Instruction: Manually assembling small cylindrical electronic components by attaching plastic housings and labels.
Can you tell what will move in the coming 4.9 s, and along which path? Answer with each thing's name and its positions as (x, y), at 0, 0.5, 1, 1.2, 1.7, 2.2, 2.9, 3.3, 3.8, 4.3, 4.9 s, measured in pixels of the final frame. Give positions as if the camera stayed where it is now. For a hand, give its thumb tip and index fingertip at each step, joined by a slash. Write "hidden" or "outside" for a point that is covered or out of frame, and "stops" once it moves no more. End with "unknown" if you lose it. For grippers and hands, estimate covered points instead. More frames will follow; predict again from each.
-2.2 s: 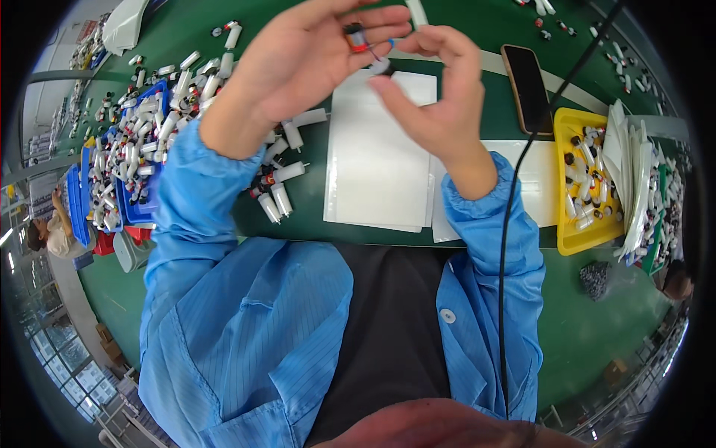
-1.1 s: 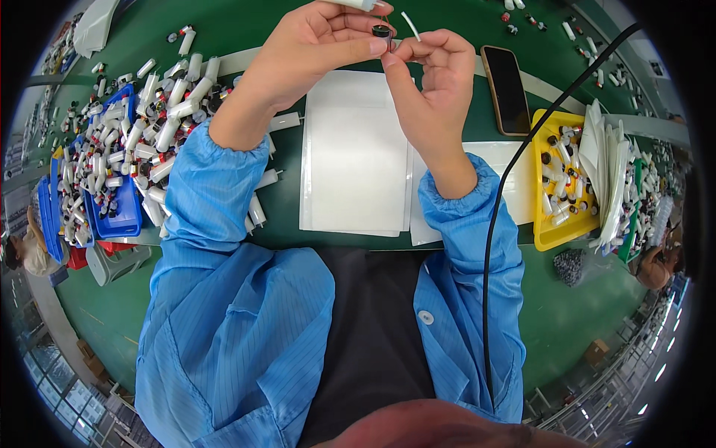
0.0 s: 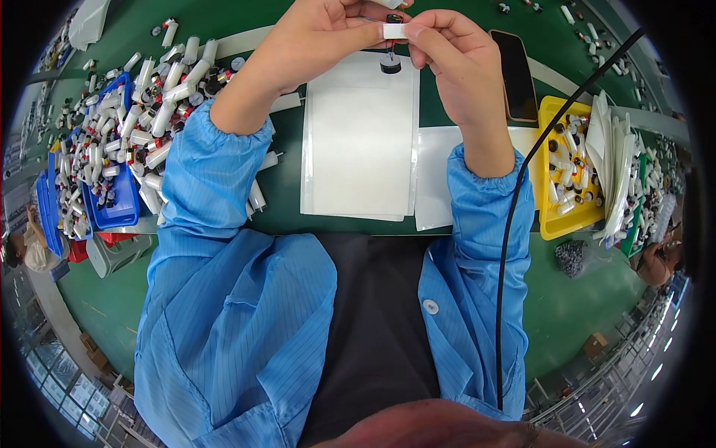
white cylindrical component with wired caps: (387, 3) (380, 3) (369, 4) outside outside outside stops
small white label: hidden hidden hidden hidden hidden hidden hidden (421, 3) outside outside (434, 12)
left hand: (386, 27)/(403, 7) (389, 27)/(405, 8) (390, 28)/(405, 7) (391, 23)/(404, 2) outside outside unknown
right hand: (418, 30)/(410, 23) (423, 28)/(414, 21) (412, 32)/(413, 21) (411, 34)/(419, 13) (392, 48)/(397, 44) (394, 88)/(388, 75) (405, 88)/(407, 82) (393, 44)/(419, 21) (387, 44)/(426, 1) (411, 31)/(457, 2) (452, 23)/(454, 7)

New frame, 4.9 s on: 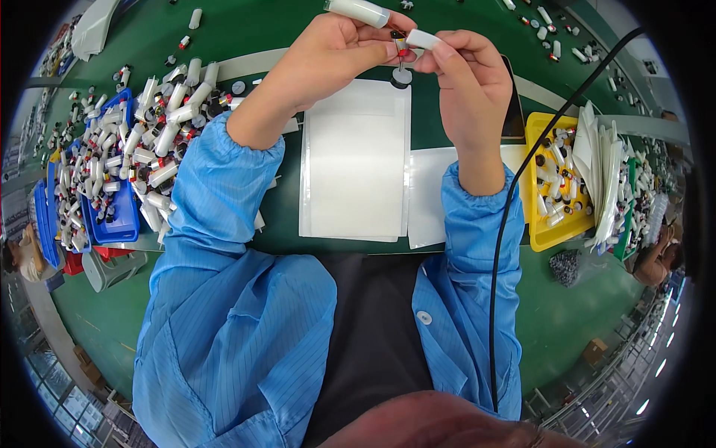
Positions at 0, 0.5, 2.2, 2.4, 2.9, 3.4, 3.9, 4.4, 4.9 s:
white cylindrical component with wired caps: (359, 11) (370, 22) (194, 19) stops
white cylindrical component with wired caps: hidden hidden outside outside outside outside (366, 2) (350, 8) (361, 21)
small white label: (423, 40) (403, 52) hidden hidden hidden hidden hidden hidden hidden
small white label: hidden hidden hidden hidden hidden (406, 13) (439, 16) (437, 12) (410, 49)
left hand: (394, 46)/(407, 26) (385, 53)/(403, 35) (188, 3)/outside outside outside outside/(389, 4) (382, 35)/(409, 16) (383, 37)/(390, 9) (393, 48)/(404, 27)
right hand: (440, 50)/(442, 35) (421, 52)/(416, 43) (403, 111)/(395, 103) (409, 114)/(400, 104) (407, 112)/(406, 102) (360, 83)/(411, 28) (419, 50)/(432, 29) (399, 58)/(432, 25) (429, 54)/(424, 44)

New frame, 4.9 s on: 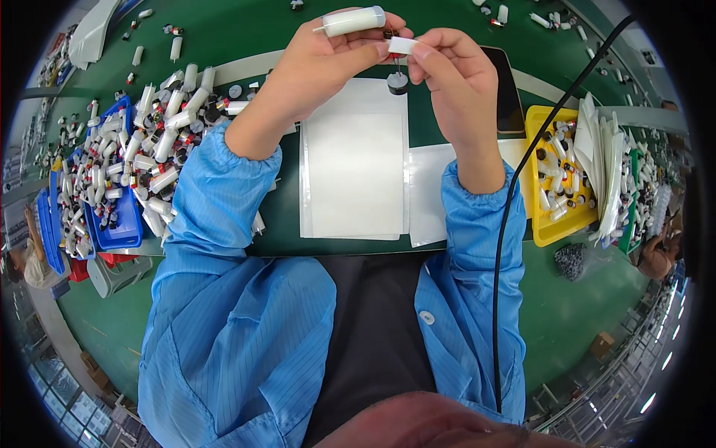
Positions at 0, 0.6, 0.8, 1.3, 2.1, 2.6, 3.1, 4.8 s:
white cylindrical component with wired caps: (352, 20) (358, 42) (375, 46) (237, 14) (183, 35) (183, 35) hidden hidden
white cylindrical component with wired caps: (145, 13) (145, 13) (145, 13) (145, 13) (134, 16) (138, 145) hidden hidden
bunch of white cylindrical components: outside outside outside outside outside outside outside (193, 3)
small white label: (403, 46) (395, 52) (414, 61) hidden hidden hidden hidden hidden
left hand: (386, 46)/(396, 24) (391, 55)/(401, 39) (404, 65)/(423, 46) (207, 35)/(206, 18) (128, 27)/(122, 28) (165, 150)/(168, 128) outside (192, 23)/(200, 7)
right hand: (423, 50)/(417, 40) (409, 56)/(409, 47) (425, 59)/(416, 28) (381, 75)/(380, 65) (386, 82)/(393, 82) (376, 73)/(384, 76) (370, 77)/(379, 79) (367, 80)/(376, 82)

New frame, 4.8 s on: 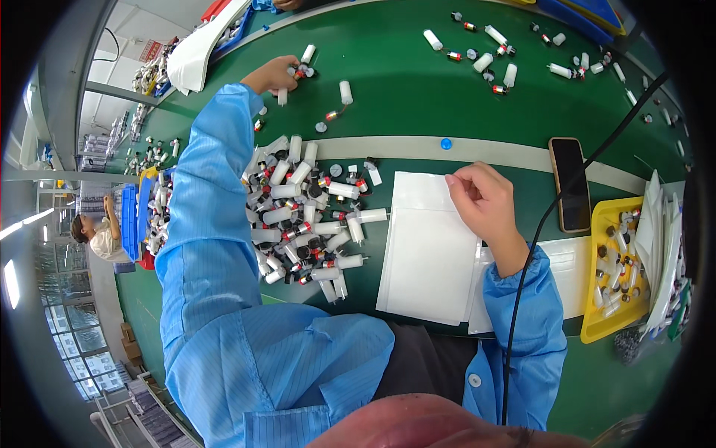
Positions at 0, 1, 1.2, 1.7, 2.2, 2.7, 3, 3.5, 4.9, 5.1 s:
bunch of white cylindrical components: (293, 73) (351, 136) (357, 140) (264, 233) hidden hidden hidden hidden hidden hidden
white cylindrical component with wired caps: (432, 39) (432, 39) (432, 39) (432, 39) (396, 49) (396, 32) (451, 241) (447, 190) (409, 144) (418, 148)
small white label: hidden hidden hidden hidden hidden (439, 161) (460, 135) (485, 119) (486, 153) (469, 165)
left hand: (292, 83)/(299, 67) (352, 122)/(357, 100) (340, 123)/(347, 111) (249, 226)/(263, 203) (377, 57)/(394, 49) (383, 41)/(385, 32) (405, 184)/(403, 161) (458, 186)/(471, 162) (449, 162)/(458, 131) (449, 168)/(463, 144)
right hand: (452, 180)/(459, 182) (471, 147)/(471, 139) (434, 176)/(438, 167) (407, 227)/(401, 212) (411, 230)/(412, 217) (437, 188)/(453, 169) (422, 208)/(464, 149) (438, 189)/(481, 131) (481, 173)/(496, 151) (487, 172)/(482, 161)

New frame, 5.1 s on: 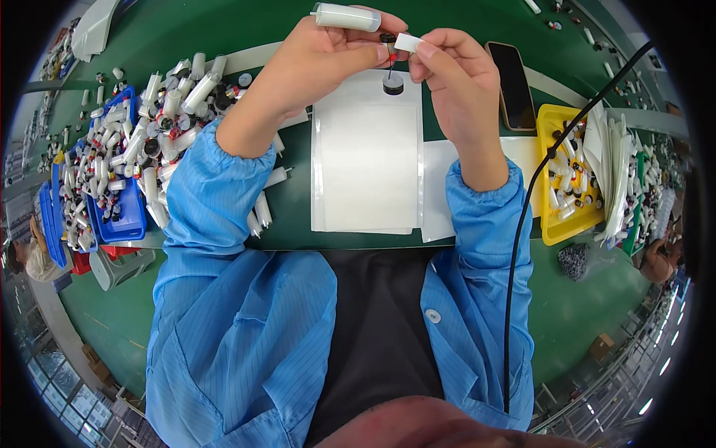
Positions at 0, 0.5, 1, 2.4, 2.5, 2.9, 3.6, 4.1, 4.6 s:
white cylindrical component with wired caps: (348, 17) (357, 37) (356, 51) (375, 88) (302, 7) hidden hidden outside outside
white cylindrical component with wired caps: outside outside outside outside outside outside outside outside (344, 1)
small white label: (407, 43) (393, 53) (390, 58) hidden hidden hidden hidden hidden hidden
small white label: hidden hidden hidden hidden hidden hidden hidden (414, 29) (443, 9)
left hand: (382, 49)/(397, 27) (386, 57)/(400, 39) (386, 65)/(406, 39) (324, 45)/(340, 0) outside outside outside outside/(351, 4) (379, 38)/(391, 22)
right hand: (429, 49)/(422, 39) (411, 53)/(402, 46) (406, 56)/(403, 52) (410, 50)/(398, 32) (373, 84)/(365, 70) (342, 129)/(340, 114) (342, 129)/(343, 121) (376, 68)/(413, 44) (397, 63)/(441, 26)

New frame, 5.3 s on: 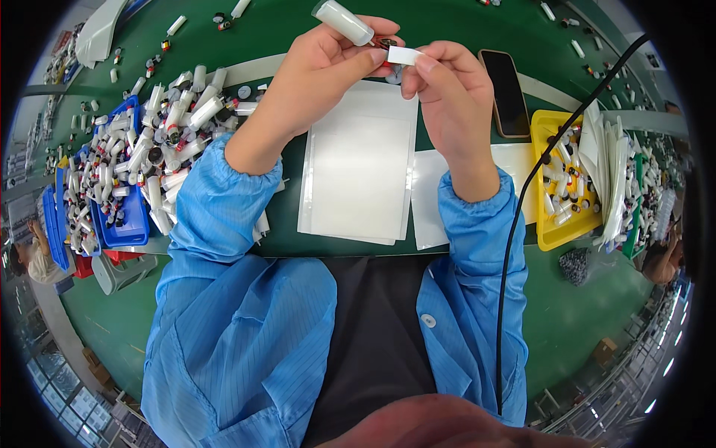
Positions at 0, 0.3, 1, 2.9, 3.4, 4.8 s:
white cylindrical component with wired caps: (343, 22) (350, 25) (351, 57) hidden hidden hidden
white cylindrical component with wired caps: (241, 7) (241, 7) (241, 7) outside outside (362, 21)
small white label: (404, 56) (393, 60) (398, 75) hidden hidden hidden
small white label: hidden hidden hidden hidden (351, 88) (382, 68)
left hand: (379, 51)/(391, 27) (379, 53)/(393, 28) (387, 74)/(402, 39) (338, 6)/(375, 17) outside (378, 69)/(394, 32)
right hand: (426, 62)/(422, 51) (414, 61)/(409, 54) (407, 66)/(396, 44) (352, 126)/(353, 118) (359, 121)/(373, 94) (396, 71)/(398, 60)

